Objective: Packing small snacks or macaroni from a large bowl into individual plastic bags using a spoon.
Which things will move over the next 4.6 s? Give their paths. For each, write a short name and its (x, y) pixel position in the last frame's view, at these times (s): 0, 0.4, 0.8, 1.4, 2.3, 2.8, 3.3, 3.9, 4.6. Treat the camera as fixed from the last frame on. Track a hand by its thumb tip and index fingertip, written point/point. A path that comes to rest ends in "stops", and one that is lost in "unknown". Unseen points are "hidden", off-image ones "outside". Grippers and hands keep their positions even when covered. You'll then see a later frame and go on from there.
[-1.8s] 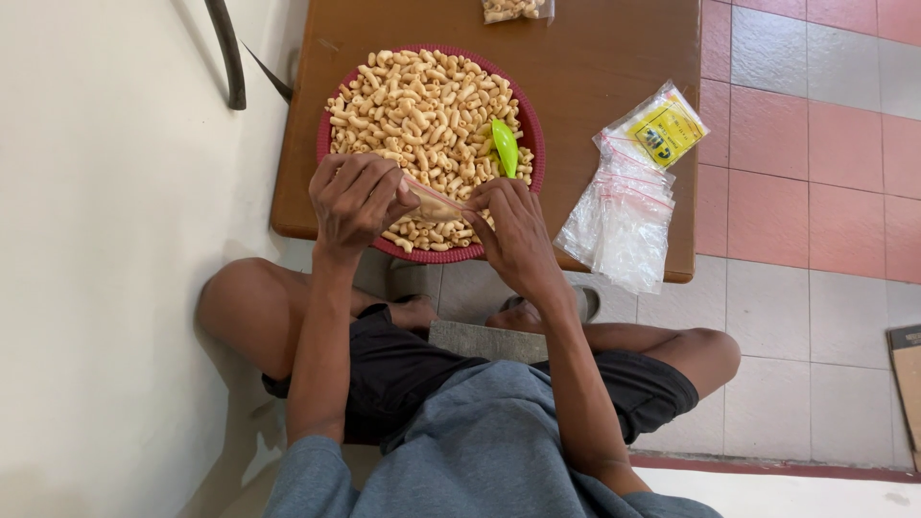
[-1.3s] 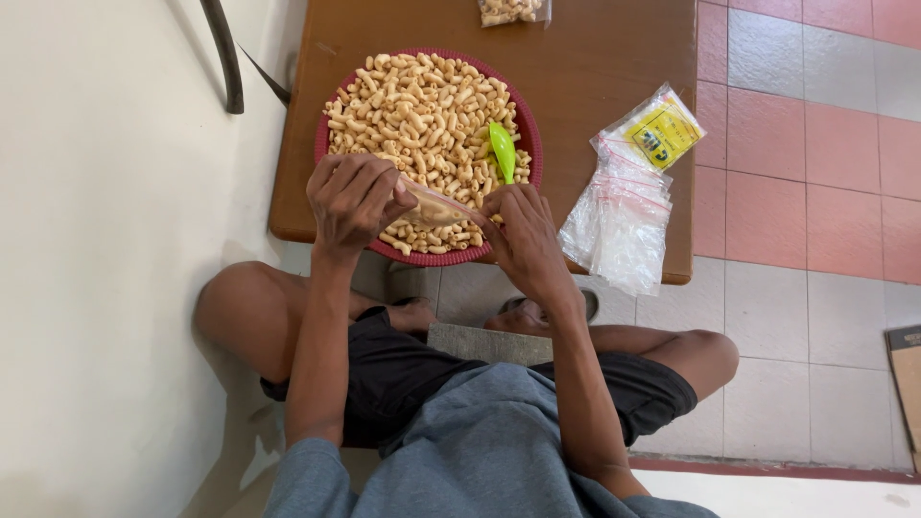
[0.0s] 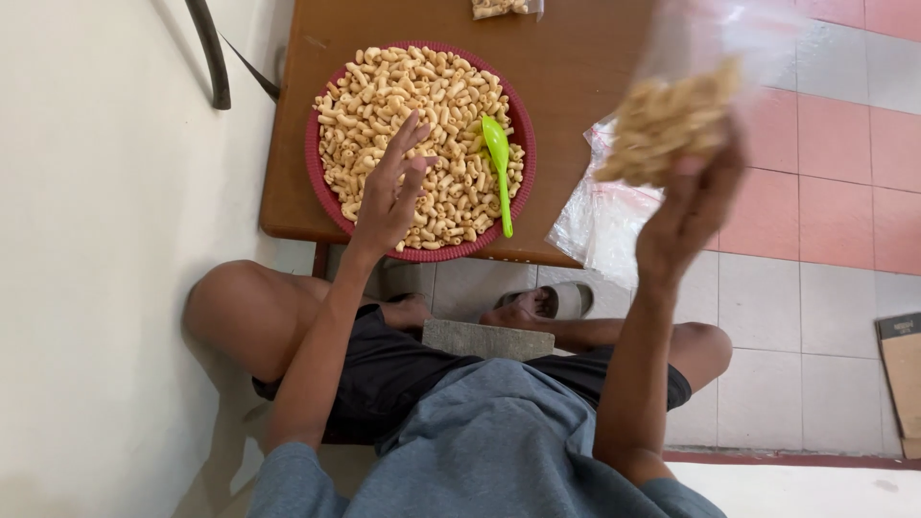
filled clear zip bag of snacks: (688, 98) (801, 42) (560, 84) stops
clear zip bag with red seal: hidden hidden hidden (628, 229) (534, 196) (468, 247) (506, 222) (484, 197) (485, 195)
left hand: (418, 161)/(414, 114) (438, 168)/(419, 115) (436, 165)/(420, 112) (442, 170)/(429, 117) (475, 197)/(493, 203) (482, 230)/(492, 213) (456, 222)/(459, 214) (430, 165)/(435, 169) (423, 156)/(439, 161)
right hand: (696, 155)/(730, 107) (837, 79)/(911, 47) (604, 149)/(616, 158) (606, 233)/(632, 227) (559, 219)/(537, 209) (504, 238)/(525, 197) (548, 214)/(562, 211) (546, 203)/(527, 183) (506, 249)/(529, 181)

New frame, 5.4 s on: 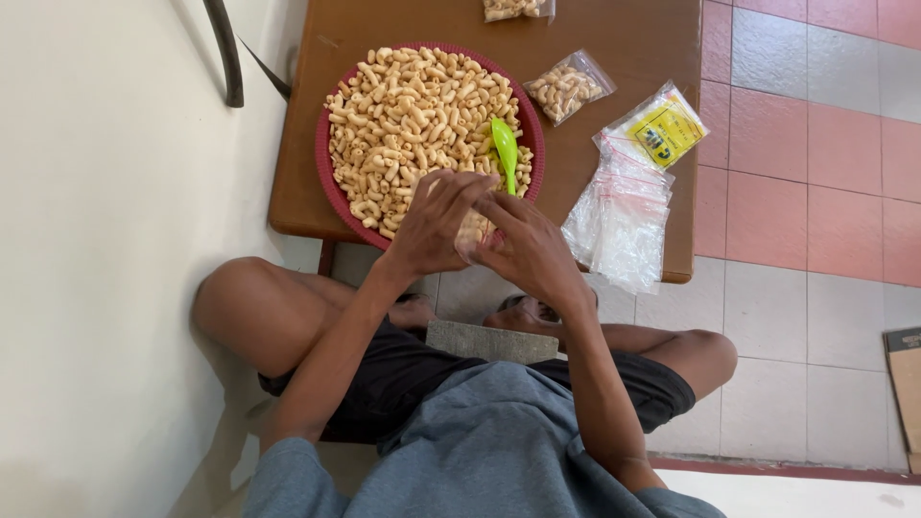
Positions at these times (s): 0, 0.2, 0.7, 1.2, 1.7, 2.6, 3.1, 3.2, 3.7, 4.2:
clear zip bag with red seal: (472, 227) (447, 199) (343, 169) (326, 152) (340, 163) (393, 159) (411, 168) stops
green plastic spoon: (507, 154) (507, 154) (507, 153) (523, 144) (516, 160) (522, 179) (517, 182) (519, 178) (516, 163) (525, 158)
left hand: (502, 246)/(495, 174) (469, 194)/(465, 153) (346, 170)/(325, 103) (368, 140)/(290, 84) (382, 160)/(318, 94) (442, 178)/(380, 109) (455, 187)/(404, 127) stops
right hand: (469, 254)/(476, 208) (493, 206)/(488, 188) (503, 202)/(522, 189) (541, 182)/(547, 190) (536, 191)/(539, 191) (550, 214)/(546, 212) (545, 215)/(543, 212) (546, 212)/(545, 208) (538, 198)/(539, 189) (549, 194)/(545, 188)

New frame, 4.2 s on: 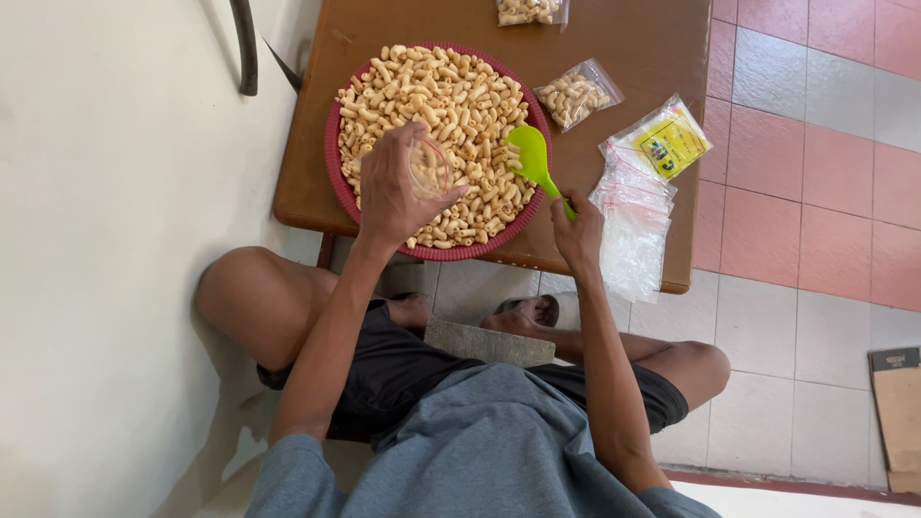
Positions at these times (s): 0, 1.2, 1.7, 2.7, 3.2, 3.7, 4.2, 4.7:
clear zip bag with red seal: (427, 168) (404, 153) (356, 159) (391, 154) (408, 161) (435, 172) (449, 180) (407, 156)
green plastic spoon: (535, 164) (539, 168) (553, 206) (536, 200) (546, 200) (547, 196) (515, 186) (555, 214)
left hand: (470, 193)/(425, 129) (449, 162)/(390, 110) (383, 139)/(332, 104) (437, 158)/(370, 99) (460, 174)/(401, 110) (474, 186)/(427, 126) (477, 198)/(446, 138) (447, 162)/(394, 107)
right hand: (558, 201)/(554, 195) (576, 225)/(574, 197) (587, 214)/(577, 208) (578, 215)/(562, 208) (603, 225)/(585, 215) (606, 222)/(588, 211) (574, 231)/(558, 211) (592, 228)/(583, 219)

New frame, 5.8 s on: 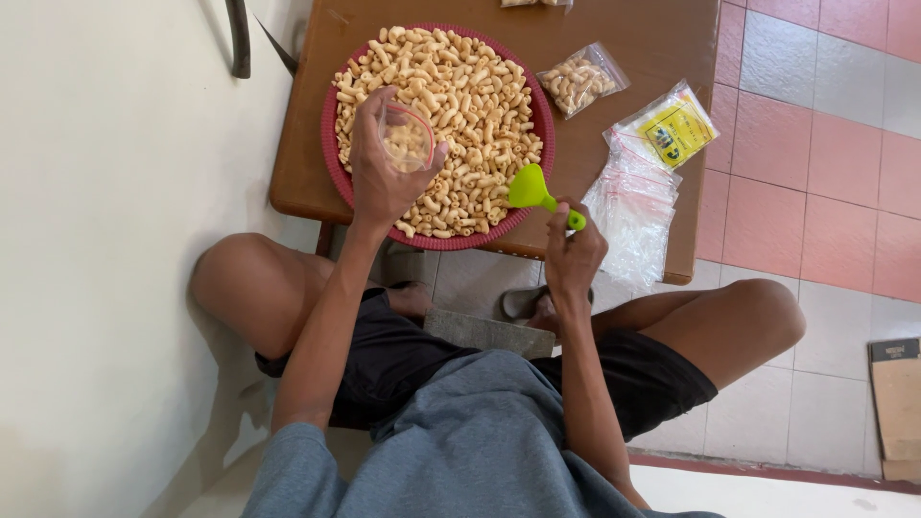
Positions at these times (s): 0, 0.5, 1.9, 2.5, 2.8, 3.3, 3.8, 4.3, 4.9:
clear zip bag with red seal: (406, 140) (412, 141) (422, 141) (426, 148) (430, 149) (414, 140) stops
green plastic spoon: (538, 193) (534, 194) (552, 197) (551, 178) (482, 163) (558, 146) (525, 159) (532, 164) (535, 179)
left hand: (443, 147)/(394, 89) (449, 148)/(399, 89) (455, 152)/(411, 92) (462, 158)/(417, 96) (463, 165)/(421, 98) (447, 147)/(400, 91) stops
right hand: (561, 206)/(557, 202) (574, 209)/(559, 202) (603, 218)/(586, 209) (613, 213)/(595, 199) (509, 227)/(515, 199) (568, 192)/(576, 167) (531, 190)/(536, 169) (553, 190)/(552, 176) (574, 200)/(562, 191)

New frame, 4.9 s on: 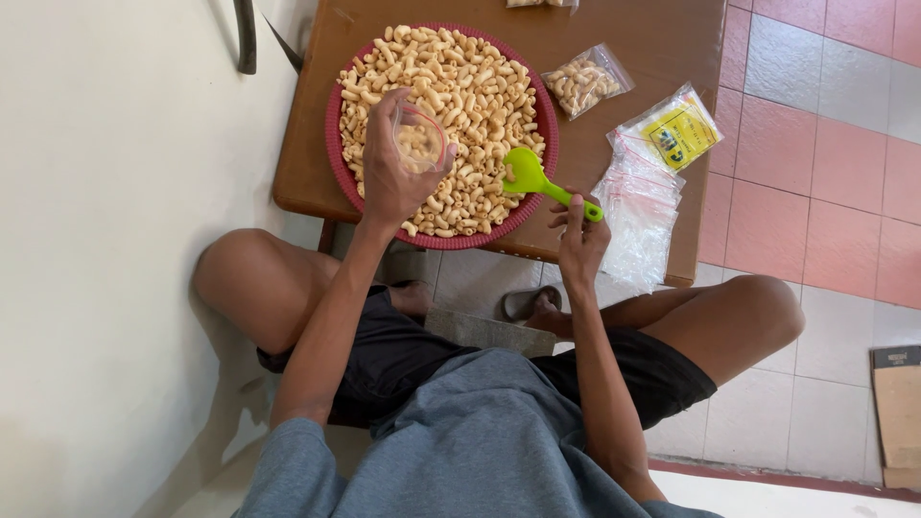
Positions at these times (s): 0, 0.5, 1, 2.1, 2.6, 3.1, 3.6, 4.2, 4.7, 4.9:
green plastic spoon: (538, 178) (541, 182) (545, 184) (494, 148) (540, 207) (534, 240) (515, 215) (532, 208) (533, 201) (534, 198)
left hand: (451, 149)/(408, 90) (458, 152)/(415, 92) (456, 155)/(415, 93) (465, 159)/(423, 100) (445, 142)/(397, 87) (443, 138)/(390, 85) (445, 139)/(392, 87) stops
right hand: (577, 199)/(564, 190) (589, 204)/(572, 195) (603, 214)/(587, 203) (546, 208)/(538, 179) (573, 229)/(576, 217) (558, 238)/(560, 241) (531, 219)/(541, 218) (573, 232)/(562, 220) stops

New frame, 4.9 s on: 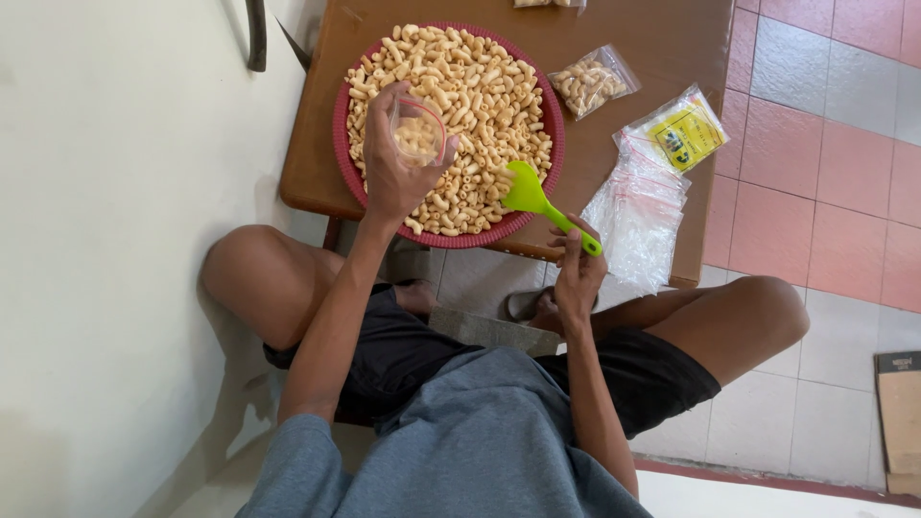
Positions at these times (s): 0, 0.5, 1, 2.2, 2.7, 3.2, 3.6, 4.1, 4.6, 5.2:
green plastic spoon: (538, 199) (537, 197) (536, 204) (531, 205) (531, 201) (533, 192) (535, 194) (535, 189) (539, 185) (542, 177)
right hand: (573, 233)/(568, 216) (571, 233)/(565, 217) (589, 233)/(574, 222) (585, 226)/(567, 219) (571, 224)/(558, 213) (577, 222)/(564, 209) (579, 224)/(568, 211) (574, 225)/(567, 209) (562, 228)/(562, 207) (582, 210)/(577, 195)

